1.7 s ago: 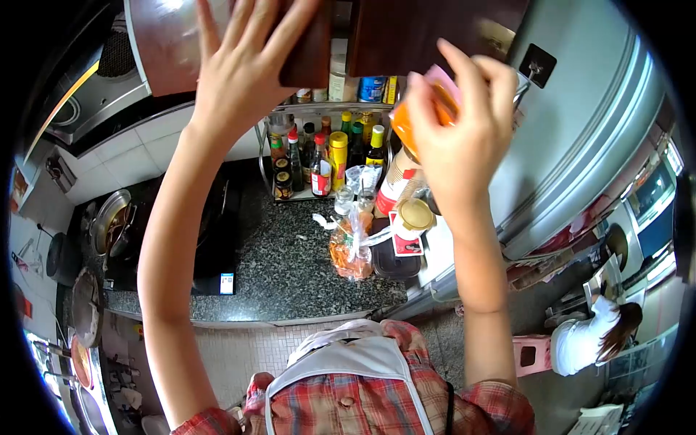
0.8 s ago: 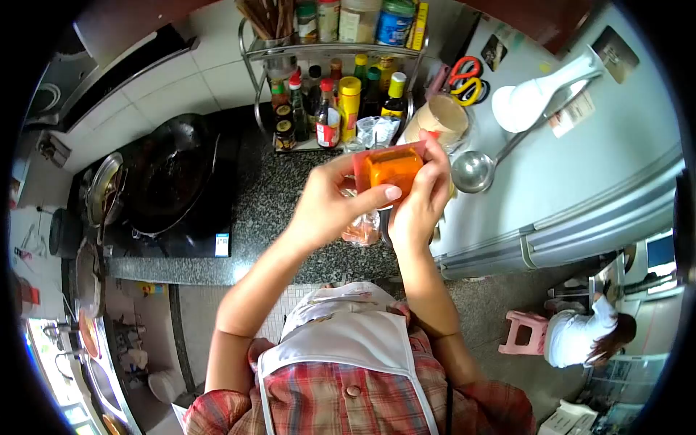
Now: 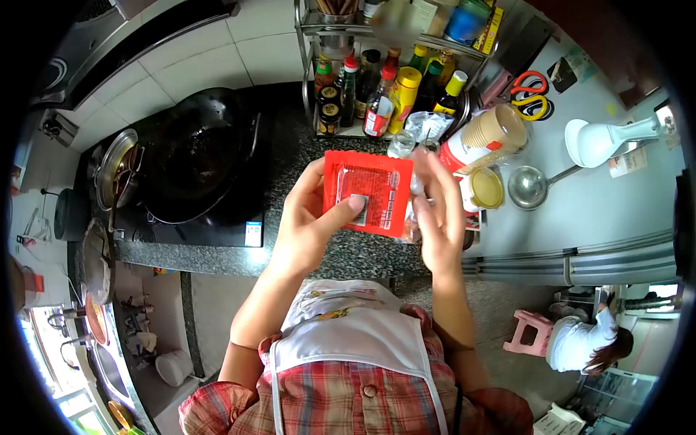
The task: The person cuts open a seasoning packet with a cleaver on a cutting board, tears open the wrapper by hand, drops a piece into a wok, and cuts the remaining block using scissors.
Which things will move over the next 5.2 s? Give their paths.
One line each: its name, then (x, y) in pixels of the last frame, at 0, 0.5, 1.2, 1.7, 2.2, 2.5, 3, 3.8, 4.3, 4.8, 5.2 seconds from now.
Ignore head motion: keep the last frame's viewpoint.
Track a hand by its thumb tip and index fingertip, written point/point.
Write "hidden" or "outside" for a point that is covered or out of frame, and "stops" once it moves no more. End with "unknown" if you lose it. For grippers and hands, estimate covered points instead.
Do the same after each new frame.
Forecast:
red seasoning packet: (368, 192) (309, 220) (268, 244) (146, 316) (99, 328) (90, 291) (92, 280) stops
steel cleaver: hidden hidden hidden (80, 282) (74, 272) (79, 260) (66, 273) (67, 284) stops
left hand: (365, 202)/(354, 163) (314, 215)/(315, 197) (244, 225)/(263, 234) (138, 321)/(141, 315) (94, 333)/(96, 328) (85, 294)/(89, 293) (84, 287)/(86, 288) (75, 265)/(75, 265) (81, 266)/(84, 271) stops
right hand: (411, 200)/(418, 165) (316, 235)/(333, 214) outside (111, 324)/(131, 330) (98, 273)/(95, 263) (101, 266)/(96, 254) (86, 272)/(86, 269) (91, 282)/(92, 278) stops

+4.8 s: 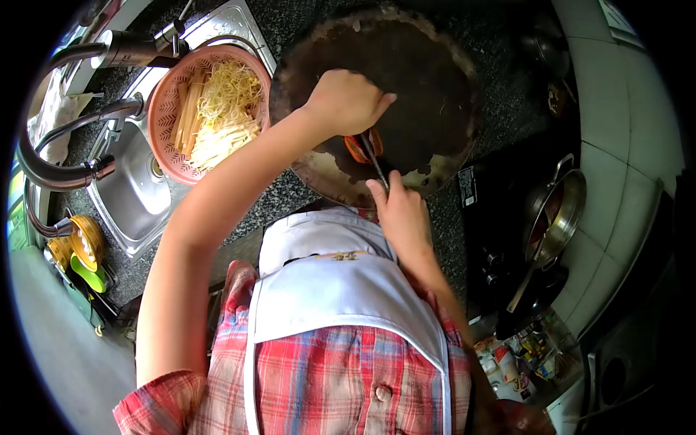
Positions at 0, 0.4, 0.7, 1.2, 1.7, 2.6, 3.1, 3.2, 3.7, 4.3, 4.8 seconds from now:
red seasoning packet: (363, 144) (363, 144) (363, 144) (363, 144) (363, 144) (363, 150) (366, 156) (366, 154) (365, 155) (352, 162) (374, 173)
steel cleaver: (368, 148) (372, 159) (369, 148) (368, 161) (370, 150) (377, 181) (372, 169) (378, 176) (367, 143) (445, 145) (436, 143)
left hand: (390, 100)/(360, 108) (400, 108)/(371, 115) (392, 96)/(366, 106) (388, 110)/(362, 119) (397, 100)/(371, 106) (349, 142)/(344, 151) (352, 148)/(345, 149) (352, 148)/(345, 151) (352, 151)/(343, 154) (334, 151)/(330, 163) (349, 152)/(356, 158)
right hand: (375, 183)/(392, 182) (378, 180)/(393, 183) (375, 173)/(387, 174) (374, 184)/(382, 182) (373, 175)/(384, 174) (386, 212)/(398, 214) (379, 208)/(391, 206) (383, 210)/(394, 208) (376, 188)/(389, 187) (449, 162)/(446, 165) (413, 174)/(404, 161)

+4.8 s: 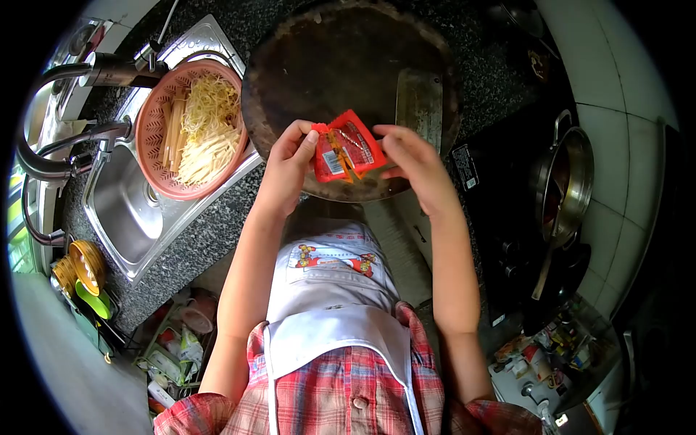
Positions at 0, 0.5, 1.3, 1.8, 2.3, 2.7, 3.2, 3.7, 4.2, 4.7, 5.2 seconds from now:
red seasoning packet: (346, 148) (343, 167) (330, 251) (316, 297) (316, 261) (333, 278) (459, 389) (499, 422) (552, 380) (581, 362) (579, 347)
left hand: (315, 130)/(325, 136) (320, 136)/(329, 145) (344, 214)/(340, 236) (314, 278)/(277, 282) (303, 219)/(300, 228) (336, 240)/(327, 259) (469, 381)/(433, 374) (501, 419)/(484, 414) (561, 385)/(557, 382) (588, 371)/(584, 365) (586, 348)/(582, 344)
right hand: (387, 139)/(378, 133) (362, 150)/(347, 149) (373, 265)/(328, 244) (357, 321)/(323, 298) (338, 239)/(339, 254) (357, 253)/(357, 280) (476, 404)/(458, 387) (503, 429)/(490, 420) (554, 383)/(550, 380) (581, 371)/(582, 368) (582, 355)/(580, 354)

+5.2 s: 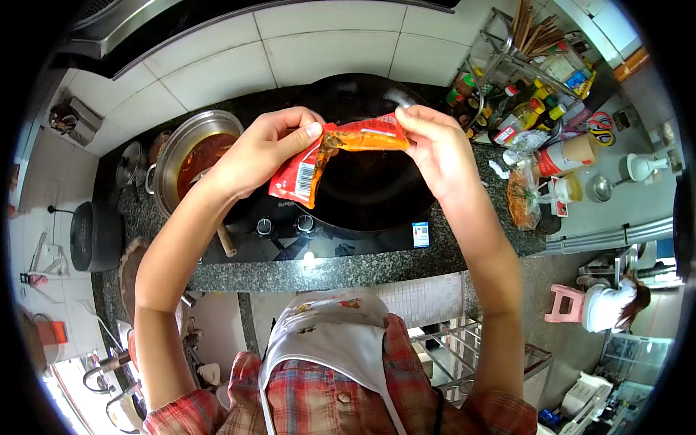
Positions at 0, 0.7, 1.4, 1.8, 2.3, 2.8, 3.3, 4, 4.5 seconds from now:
red seasoning packet: (332, 145) (359, 147) (339, 155) (335, 152) (308, 150) (328, 155) (347, 150) (343, 157) (332, 163)
left hand: (320, 127)/(314, 144) (335, 151)/(339, 154) (315, 160)/(319, 142) (312, 164)/(315, 145) (279, 157)/(303, 141) (304, 157)/(310, 127) (336, 135)/(331, 121) (325, 140)/(330, 120) (314, 136)/(318, 125)
right hand: (404, 108)/(397, 116) (399, 125)/(391, 121) (376, 121)/(374, 121) (370, 115)/(366, 119) (352, 121)/(346, 122) (362, 127)/(355, 133) (373, 138)/(379, 143) (371, 144)/(383, 140) (365, 151)/(373, 148)

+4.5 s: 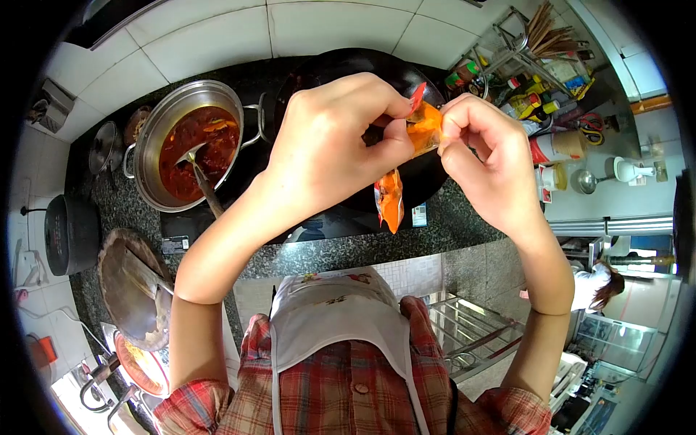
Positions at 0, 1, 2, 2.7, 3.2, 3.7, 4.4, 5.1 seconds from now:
red seasoning packet: (407, 154) (408, 151) (408, 176) (414, 182) (401, 213) (394, 224) (398, 181) (391, 184)
orange-brown seasoning block piece: (425, 127) (420, 129) (414, 154) (417, 160) (407, 184) (399, 198) (402, 157) (407, 171)
left hand: (389, 122)/(398, 111) (396, 121)/(396, 114) (384, 140)/(410, 125) (386, 136)/(408, 124) (383, 157)/(408, 152) (400, 166)/(399, 175) (397, 134)/(401, 123) (383, 156)/(419, 123)
right hand: (441, 146)/(452, 145) (432, 135)/(443, 134) (435, 153)/(456, 149) (444, 147)/(464, 149) (446, 165)/(473, 155) (435, 185)/(453, 170) (431, 147)/(450, 139) (423, 167)/(437, 142)

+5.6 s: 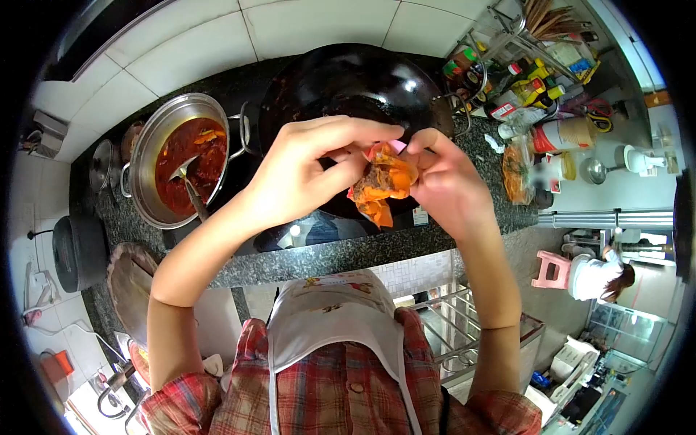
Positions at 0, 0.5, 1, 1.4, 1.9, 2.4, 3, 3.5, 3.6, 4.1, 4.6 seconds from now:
red seasoning packet: (381, 187) (380, 203) (379, 217) (363, 197) (363, 179) (355, 123) (343, 121) (338, 106) (342, 105) (315, 102) (344, 86)
orange-brown seasoning block piece: (387, 178) (388, 196) (388, 208) (368, 197) (371, 175) (368, 112) (367, 121) (367, 108) (376, 104) (358, 141) (358, 141)
left hand: (352, 158)/(390, 132) (356, 177)/(397, 152) (352, 179)/(406, 141) (367, 161)/(391, 125) (360, 143)/(383, 118) (344, 99)/(343, 78) (335, 82)/(338, 74) (319, 69)/(317, 61) (310, 68)/(307, 60) (289, 67)/(289, 58) (282, 71)/(291, 56)
right hand: (418, 183)/(412, 151) (412, 189)/(410, 184) (416, 195)/(415, 182) (397, 171)/(401, 163) (387, 148)/(390, 140) (347, 126)/(373, 101) (363, 119)/(373, 113) (375, 112)/(374, 92) (395, 101)/(388, 90) (369, 123)/(377, 91) (376, 119)/(369, 102)

